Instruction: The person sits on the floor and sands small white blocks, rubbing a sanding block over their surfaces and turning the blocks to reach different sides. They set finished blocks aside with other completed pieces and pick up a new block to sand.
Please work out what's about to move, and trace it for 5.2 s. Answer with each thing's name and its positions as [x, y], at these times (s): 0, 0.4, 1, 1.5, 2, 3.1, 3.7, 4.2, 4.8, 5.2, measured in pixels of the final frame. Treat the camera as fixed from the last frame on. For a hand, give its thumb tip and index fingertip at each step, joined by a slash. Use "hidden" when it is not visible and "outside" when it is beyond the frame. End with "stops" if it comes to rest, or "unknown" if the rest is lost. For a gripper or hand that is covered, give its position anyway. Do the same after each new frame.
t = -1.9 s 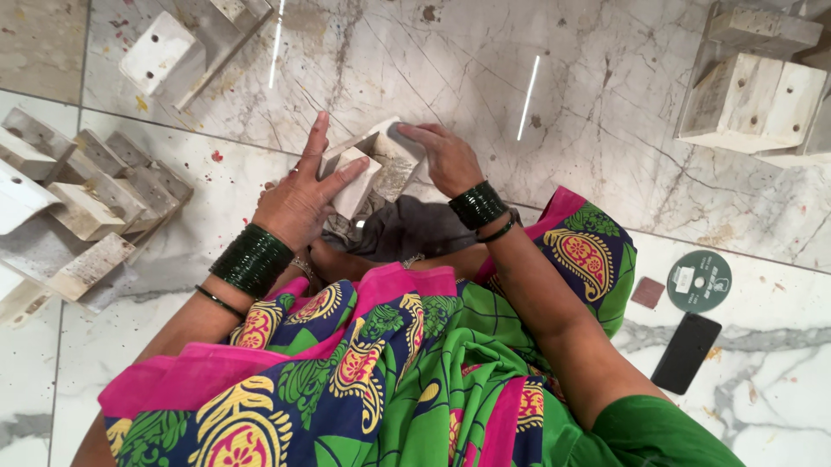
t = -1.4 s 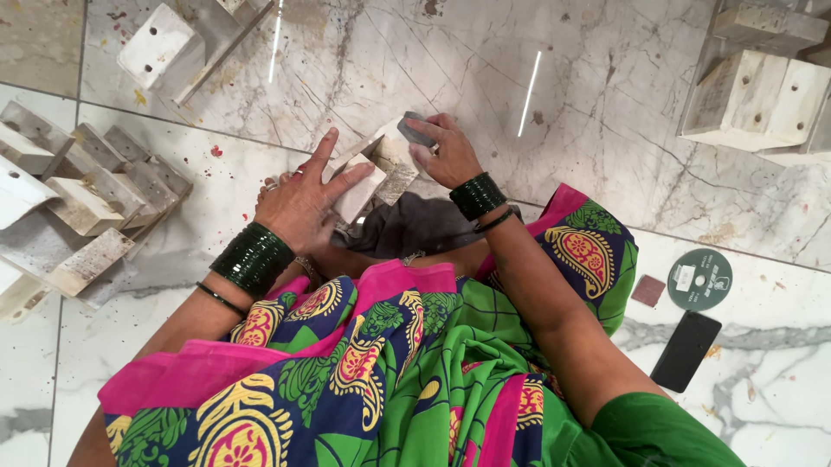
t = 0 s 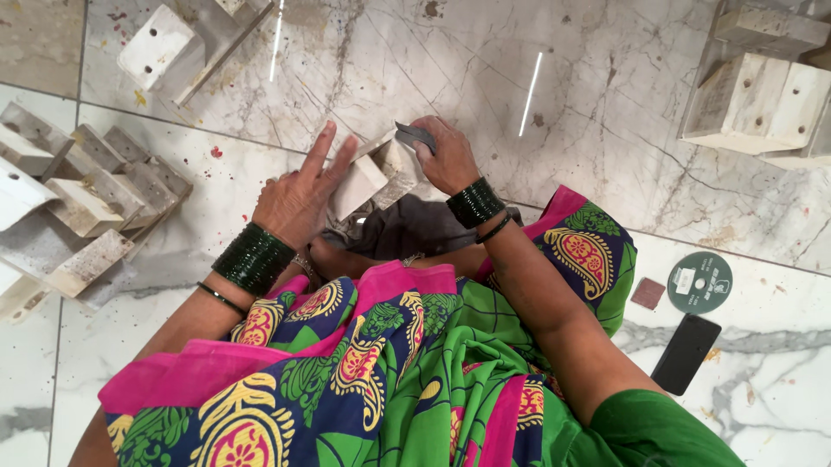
white stepped marble block: [374, 176] [379, 180] [377, 195] [365, 170] [360, 141] [362, 174] [361, 168] [359, 168] [372, 157] [387, 152]
gray folded sandpaper: [415, 136] [416, 133] [369, 170] [412, 141] [426, 116] hidden [393, 136] [400, 133] [347, 161] hidden
left hand: [321, 190]/[350, 136] [332, 197]/[347, 165] [343, 207]/[364, 192] [311, 184]/[323, 139] [317, 171]/[260, 107] [320, 172]/[317, 166] [322, 169]/[317, 154] [326, 173]/[327, 158] [338, 183]/[337, 152] [358, 207]/[364, 151]
right hand: [419, 142]/[417, 127] [423, 144]/[416, 127] [386, 180]/[366, 156] [415, 144]/[413, 133] [431, 118]/[427, 102] [396, 172]/[371, 140] [406, 139]/[394, 111] [417, 148]/[397, 111] [361, 213]/[357, 146] [382, 188]/[367, 134]

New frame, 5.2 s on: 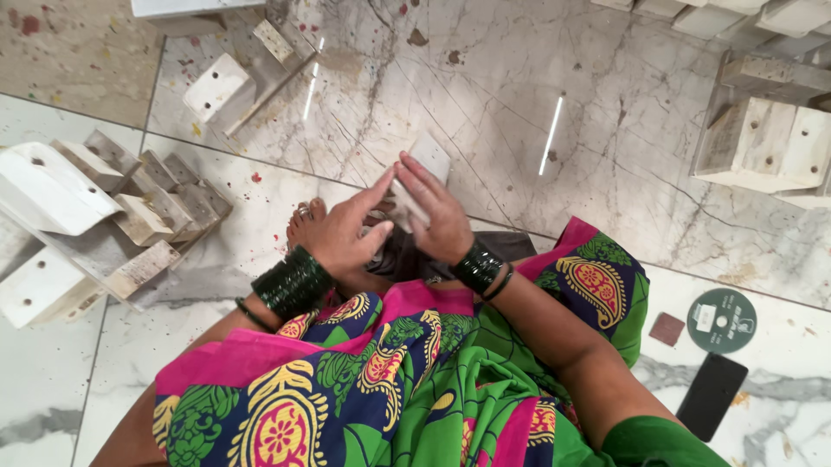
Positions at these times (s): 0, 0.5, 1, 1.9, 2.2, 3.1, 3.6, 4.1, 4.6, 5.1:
white stepped marble block: [418, 179] [444, 154] [442, 148] [439, 148] [431, 161] [421, 157] [415, 156] [412, 158] [426, 153] [399, 160]
left hand: [389, 228]/[398, 177] outside/[504, 418] [507, 370]/[551, 359] [479, 299]/[516, 281] [428, 193]/[408, 162] [407, 192]/[412, 180] [394, 192]/[401, 187] [384, 182]/[389, 181] [386, 188]/[391, 189] [378, 178]/[338, 156]
right hand: [412, 212]/[401, 162] [473, 154]/[469, 108] [471, 148]/[468, 100] [469, 149]/[468, 97] [426, 181]/[419, 137] [446, 168]/[428, 134] [441, 153]/[433, 126] [435, 155]/[430, 125] [422, 176]/[412, 137] [436, 141]/[441, 118]

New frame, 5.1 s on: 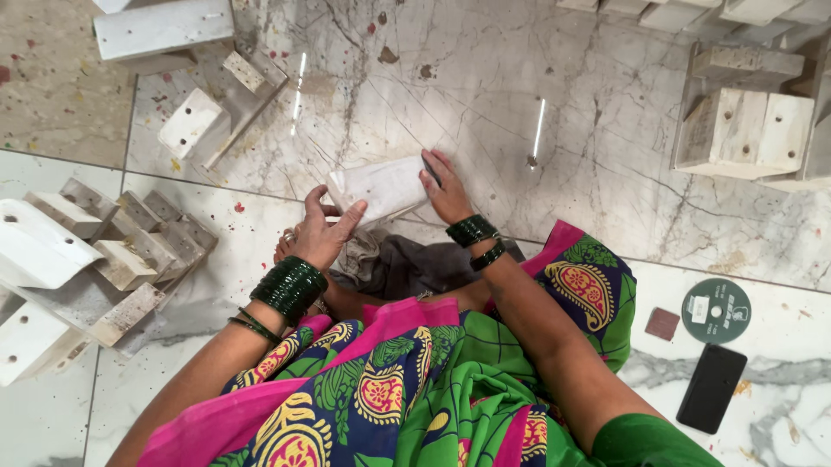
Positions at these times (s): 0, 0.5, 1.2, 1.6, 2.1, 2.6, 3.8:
white stepped marble block: [380, 188] [391, 183] [399, 197] [399, 199] [404, 203] [403, 187] [398, 180]
gray folded sandpaper: [430, 169] hidden hidden [403, 174] [427, 158] [451, 156] [426, 174]
left hand: [360, 210]/[320, 189] [374, 235]/[331, 177] [381, 242]/[358, 187] [382, 249]/[362, 191] [374, 254]/[371, 194] [356, 245]/[372, 192] [372, 221]/[399, 198]
right hand: [416, 167]/[419, 142] [439, 149]/[436, 121] [418, 179]/[407, 159] [421, 179]/[407, 157] [425, 170]/[416, 144] [442, 158]/[443, 123] [422, 175]/[418, 167]

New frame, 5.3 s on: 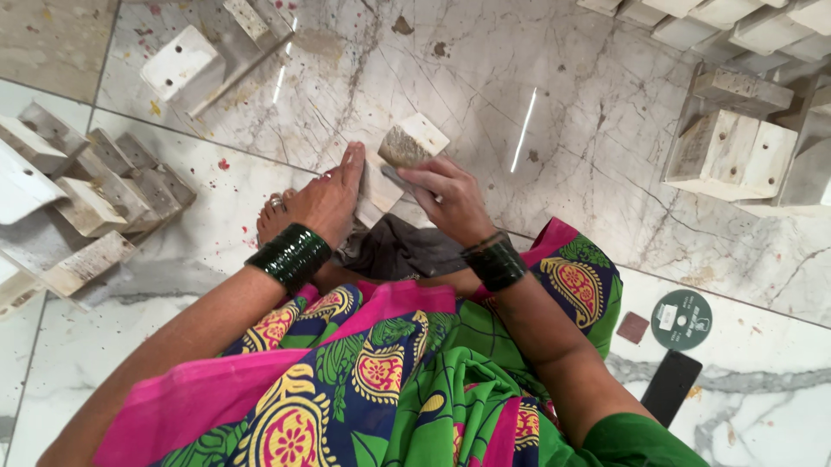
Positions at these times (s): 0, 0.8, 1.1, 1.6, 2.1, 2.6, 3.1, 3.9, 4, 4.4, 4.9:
gray folded sandpaper: [396, 176] [411, 171] [408, 171] [383, 183] [394, 172] [384, 187] [394, 172] [389, 183] [387, 184] [401, 176] [474, 130]
left hand: [341, 197]/[353, 141] [345, 194]/[368, 138] [350, 201]/[372, 139] [361, 212]/[365, 137] [364, 214]/[368, 141] [368, 214]/[370, 141] [366, 214]/[371, 142] [367, 208]/[381, 147] [365, 209]/[380, 148] [362, 207]/[378, 147] [347, 206]/[388, 153]
right hand: [414, 185]/[400, 171] [424, 173]/[416, 160] [421, 175]/[414, 161] [401, 191]/[393, 178] [408, 189]/[398, 179] [405, 198]/[394, 187] [410, 187]/[399, 179] [413, 186]/[403, 180] [413, 186]/[402, 179] [416, 182]/[406, 178] [476, 140]/[476, 122]

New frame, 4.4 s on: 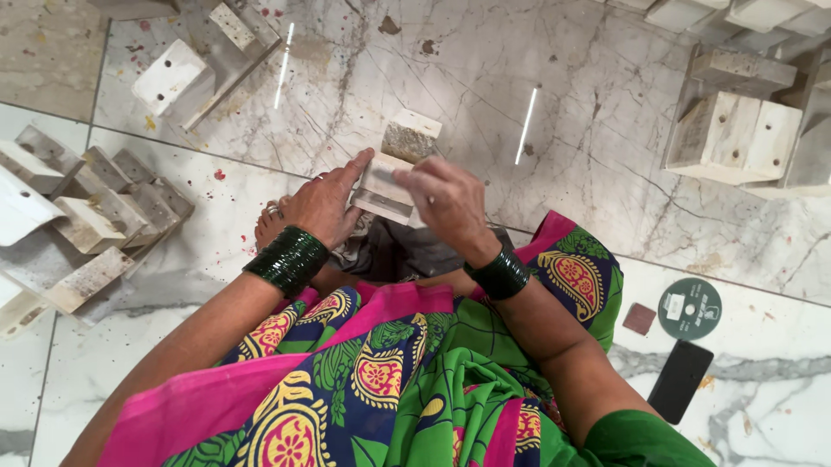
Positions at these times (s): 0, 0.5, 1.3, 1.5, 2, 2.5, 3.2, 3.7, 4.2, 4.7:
white stepped marble block: [396, 166] [395, 167] [388, 177] [381, 185] [381, 182] stops
gray folded sandpaper: [390, 178] [463, 127] [430, 135] [419, 136] [431, 146] [428, 150] [387, 169] [382, 162] stops
left hand: [355, 210]/[367, 150] [340, 210]/[378, 155] [339, 217]/[375, 195] [332, 218]/[368, 196] [327, 222]/[364, 199] [320, 232]/[366, 198] [334, 215]/[374, 188] [339, 212]/[374, 185] stops
right hand: [405, 183]/[395, 179] [466, 136]/[464, 119] [432, 143]/[431, 127] [424, 144]/[423, 129] [437, 149]/[430, 138] [425, 150]/[423, 142] [405, 173]/[390, 171] [401, 163]/[386, 162] [386, 166]/[384, 160] [383, 169]/[388, 160]

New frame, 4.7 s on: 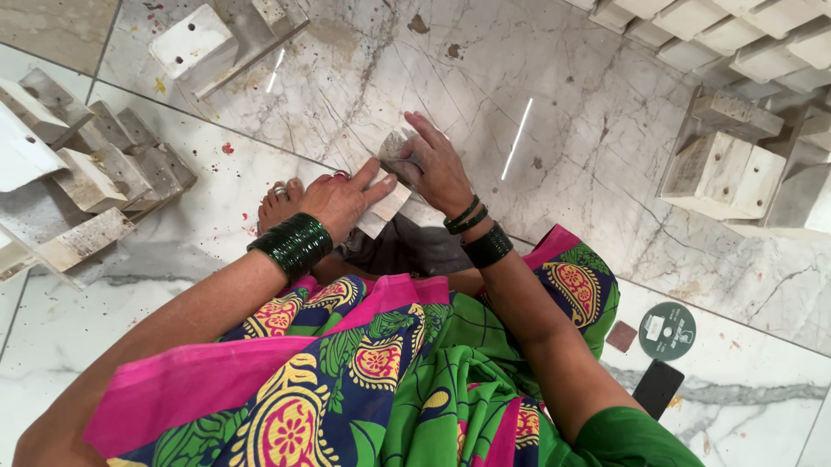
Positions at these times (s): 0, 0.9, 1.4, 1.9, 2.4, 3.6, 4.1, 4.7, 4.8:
white stepped marble block: [392, 175] [385, 170] [392, 162] [411, 165] [442, 147] [530, 98] [427, 122] stops
gray folded sandpaper: [399, 152] [384, 132] [434, 158] [488, 185] stops
left hand: [356, 203]/[392, 180] [353, 199]/[386, 171] [345, 197]/[392, 167] [379, 204]/[388, 150] [361, 234]/[374, 213] [343, 252]/[348, 222] [340, 250]/[344, 226] stops
right hand: [400, 164]/[407, 156] [377, 130]/[388, 120] [437, 167]/[453, 123] [420, 206]/[423, 147] [461, 182]/[481, 125] [506, 145]/[544, 100] [405, 199]/[391, 158] [414, 196]/[389, 160] [413, 196]/[389, 160]

